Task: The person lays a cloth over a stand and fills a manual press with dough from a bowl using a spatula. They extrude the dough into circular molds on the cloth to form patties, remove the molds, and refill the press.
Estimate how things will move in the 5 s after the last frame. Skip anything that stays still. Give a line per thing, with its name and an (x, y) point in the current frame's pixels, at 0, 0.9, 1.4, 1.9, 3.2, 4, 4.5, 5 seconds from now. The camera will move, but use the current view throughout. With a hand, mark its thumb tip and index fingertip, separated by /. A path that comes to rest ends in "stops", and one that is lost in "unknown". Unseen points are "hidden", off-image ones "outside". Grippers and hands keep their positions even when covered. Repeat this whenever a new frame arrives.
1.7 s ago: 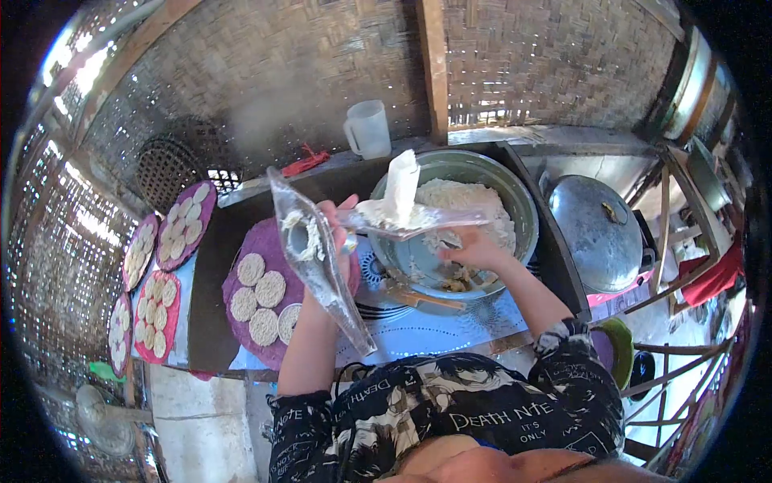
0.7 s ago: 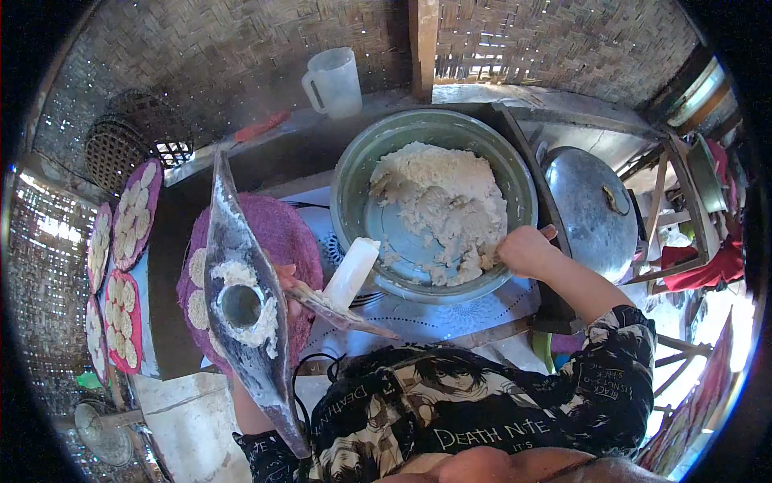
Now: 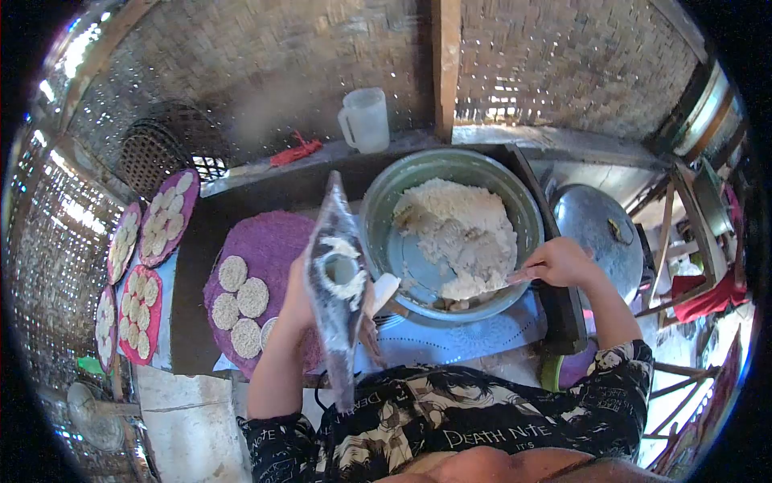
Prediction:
dough press barrel with dark handles: (338, 273) (365, 260) (354, 258) (338, 262) (366, 233) (213, 308) (240, 354) (236, 337)
wooden plunger with white piston: (374, 316) (370, 322) (370, 319) (358, 323) (398, 288) (352, 346) (258, 376) (217, 356)
wooden spatula: (513, 280) (453, 212) (469, 182) (465, 179) (442, 204) (481, 271) stops
left hand: (346, 275)/(342, 253) (374, 252)/(364, 231) (372, 258)/(367, 230) (361, 261)/(356, 241) (369, 230)/(367, 211) (252, 339)/(252, 304) (268, 371)/(258, 341) (258, 352)/(244, 332)
right hand: (532, 274)/(527, 270) (462, 258)/(451, 248) (479, 221)/(479, 204) (470, 218)/(466, 206) (441, 243)/(455, 236) (403, 319)/(331, 332) (265, 409)/(241, 322) (247, 404)/(210, 325)

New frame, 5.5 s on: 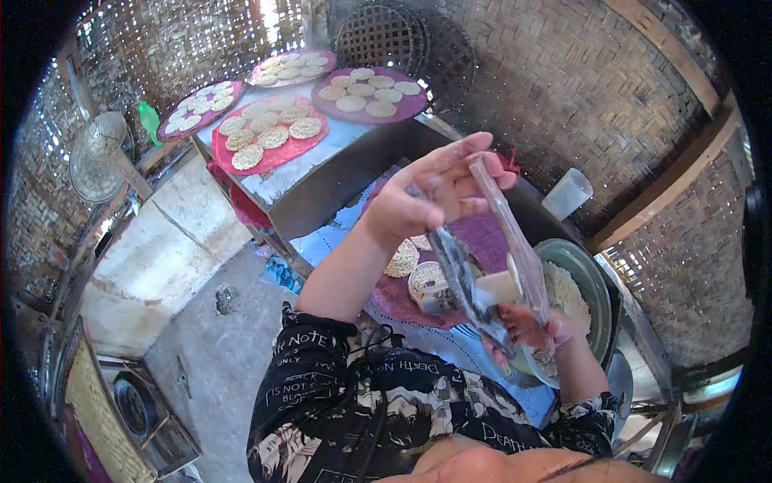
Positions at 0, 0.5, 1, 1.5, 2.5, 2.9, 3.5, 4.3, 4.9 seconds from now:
dough press barrel with dark handles: (458, 280) (443, 265) (457, 270) (384, 253) (426, 238) (451, 255) (431, 252) (458, 224) hidden
wooden plunger with white piston: (519, 268) (473, 258) (492, 259) (381, 220) (468, 236) (490, 242) (462, 245) (494, 221) hidden
left hand: (433, 206)/(480, 138) (378, 174)/(410, 177) (390, 163)/(437, 165) (403, 232)/(399, 208) (433, 251)/(433, 215) (396, 142)/(444, 147) (373, 156)/(408, 158) (449, 235)/(460, 200) unknown
right hand: (555, 322)/(494, 304) (507, 299)/(486, 308) (527, 308)/(500, 303) (463, 275)/(463, 268) (485, 283)/(455, 288) (521, 278)/(483, 284) (490, 280)/(476, 287) (509, 275)/(477, 271) (454, 295)/(460, 297)

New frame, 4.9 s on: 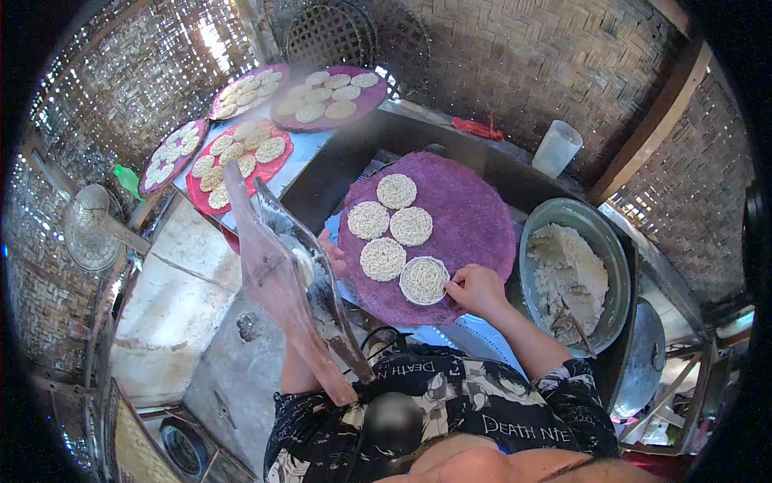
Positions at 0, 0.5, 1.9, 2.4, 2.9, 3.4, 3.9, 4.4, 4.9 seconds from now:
dough press barrel with dark handles: hidden hidden hidden hidden hidden hidden (413, 240) (443, 264) (418, 255)
wooden plunger with white piston: hidden hidden hidden hidden hidden hidden (457, 231) (470, 248) (437, 240)
white ring mold: (425, 280) (588, 247) (469, 249) (469, 249) (444, 264) (424, 277) stops
round extruded dough patty: (425, 280) (425, 280) (415, 283) (566, 252) hidden hidden hidden hidden hidden
right hand: (448, 287)/(457, 288) (579, 265)/(577, 269) (414, 300)/(415, 272) (553, 253)/(560, 236) (461, 250)/(464, 244) (438, 262)/(442, 253) (487, 258)/(443, 281) (504, 252)/(482, 288) (468, 250)/(462, 281)

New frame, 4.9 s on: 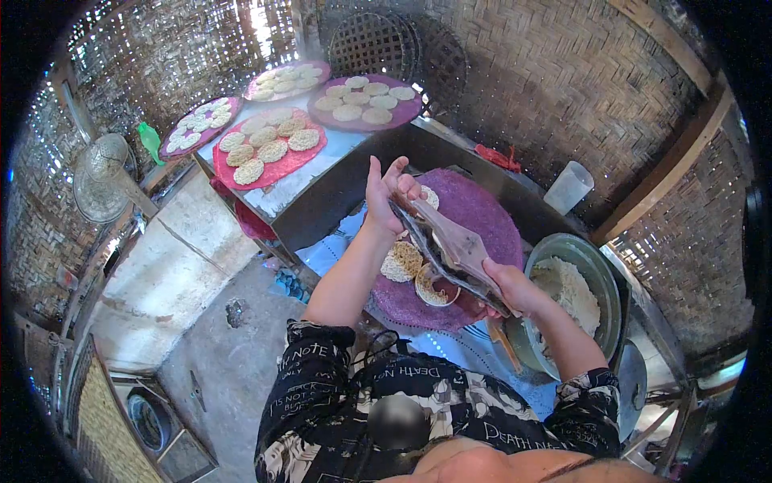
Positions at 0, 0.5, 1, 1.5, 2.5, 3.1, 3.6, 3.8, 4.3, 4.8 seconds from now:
dough press barrel with dark handles: (442, 258) (450, 268) (443, 268) (419, 265) (374, 258) (377, 256) (378, 254) (377, 256) (380, 254) (383, 254)
wooden plunger with white piston: (461, 248) (471, 261) (467, 266) (429, 233) (345, 239) (349, 244) (348, 242) (347, 244) (350, 244) (354, 244)
white ring mold: (438, 284) (438, 284) (438, 284) (438, 284) (438, 283) (444, 279) (445, 278) (442, 281) (442, 278) (472, 252)
left hand: (372, 159)/(407, 160) (385, 181)/(414, 186) (379, 183)/(413, 185) (439, 248)/(436, 226) (386, 246)/(378, 235) (387, 252)/(375, 236) (388, 251)/(375, 237) (386, 256)/(373, 241) (388, 254)/(376, 236) (388, 254)/(379, 233)
right hand: (486, 260)/(475, 290) (498, 277)/(497, 302) (492, 286)/(495, 298) (469, 282)/(480, 240) (466, 278)/(474, 279) (469, 280)/(476, 279) (470, 280)/(477, 278) (469, 282)/(476, 281) (467, 280)/(475, 278) (493, 258)/(499, 260)

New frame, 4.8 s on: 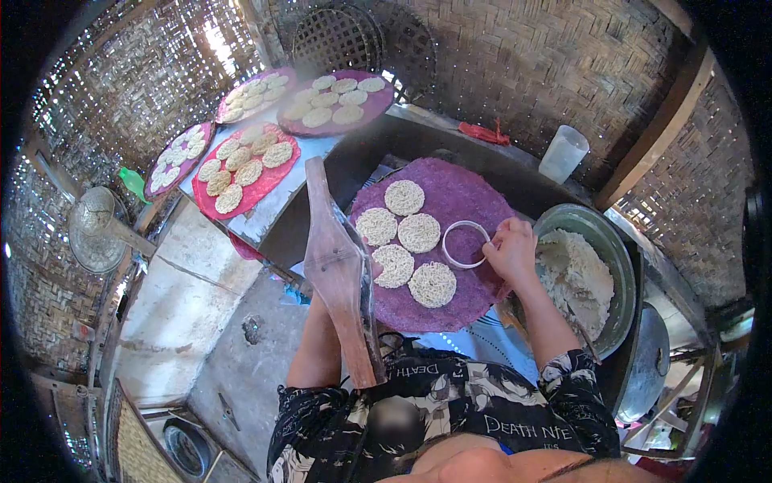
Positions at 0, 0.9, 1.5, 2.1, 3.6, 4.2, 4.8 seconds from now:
dough press barrel with dark handles: (365, 268) (547, 267) (584, 286) (583, 249) (583, 258) (571, 263) (565, 275)
wooden plunger with white piston: (334, 262) (576, 270) (674, 346) (612, 277) (604, 278) (590, 288) (551, 322)
wooden spatula: (580, 330) (580, 330) (580, 330) (588, 326) (590, 331) (574, 317) (633, 312)
left hand: (370, 267)/(359, 245) (537, 253)/(537, 242) (586, 303)/(587, 287) (596, 266)/(600, 246) (594, 277)/(590, 252) (583, 280)/(580, 259) (574, 281)/(571, 256)
right hand: (488, 248)/(495, 249) (585, 229)/(604, 205) (695, 333)/(704, 327) (590, 341)/(588, 333) (581, 335)/(582, 333) (571, 325)/(571, 322) (639, 325)/(622, 320)

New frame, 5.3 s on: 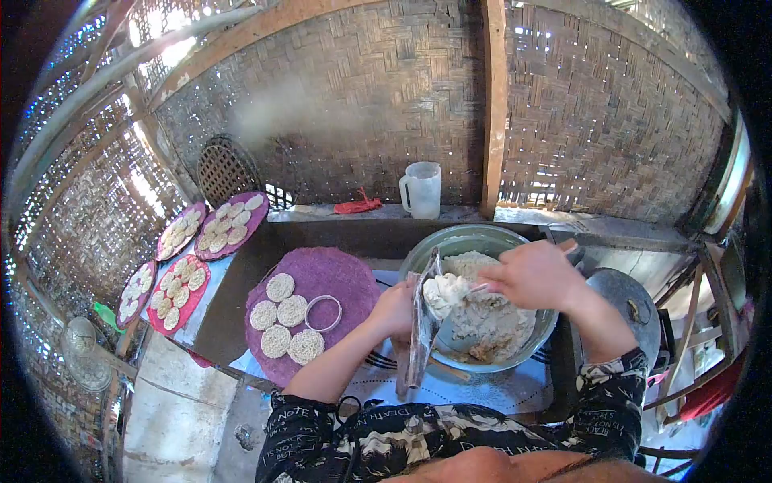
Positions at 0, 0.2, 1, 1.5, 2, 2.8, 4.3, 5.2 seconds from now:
dough press barrel with dark handles: (422, 316) (408, 308) (415, 298) (436, 307) (411, 283) (429, 300) (438, 277) (425, 273)
wooden plunger with white piston: (404, 362) (409, 355) (420, 344) (432, 354) (428, 334) (427, 347) (453, 326) (448, 322)
wooden spatula: (501, 280) (490, 288) (518, 254) (520, 263) (509, 269) (509, 271) (496, 299) (498, 304)
left hand: (426, 311)/(425, 289) (426, 310)/(429, 285) (436, 278)/(443, 280) (440, 296)/(433, 292) (442, 304)/(447, 260) (442, 303)/(439, 287) (435, 261)/(440, 250) (423, 254)/(433, 251)
right hand: (495, 291)/(491, 277) (474, 303)/(466, 290) (533, 261)/(536, 250) (509, 279)/(504, 273) (522, 276)/(526, 264) (514, 277)/(516, 269) (498, 298)/(509, 293) (501, 305)/(510, 301)

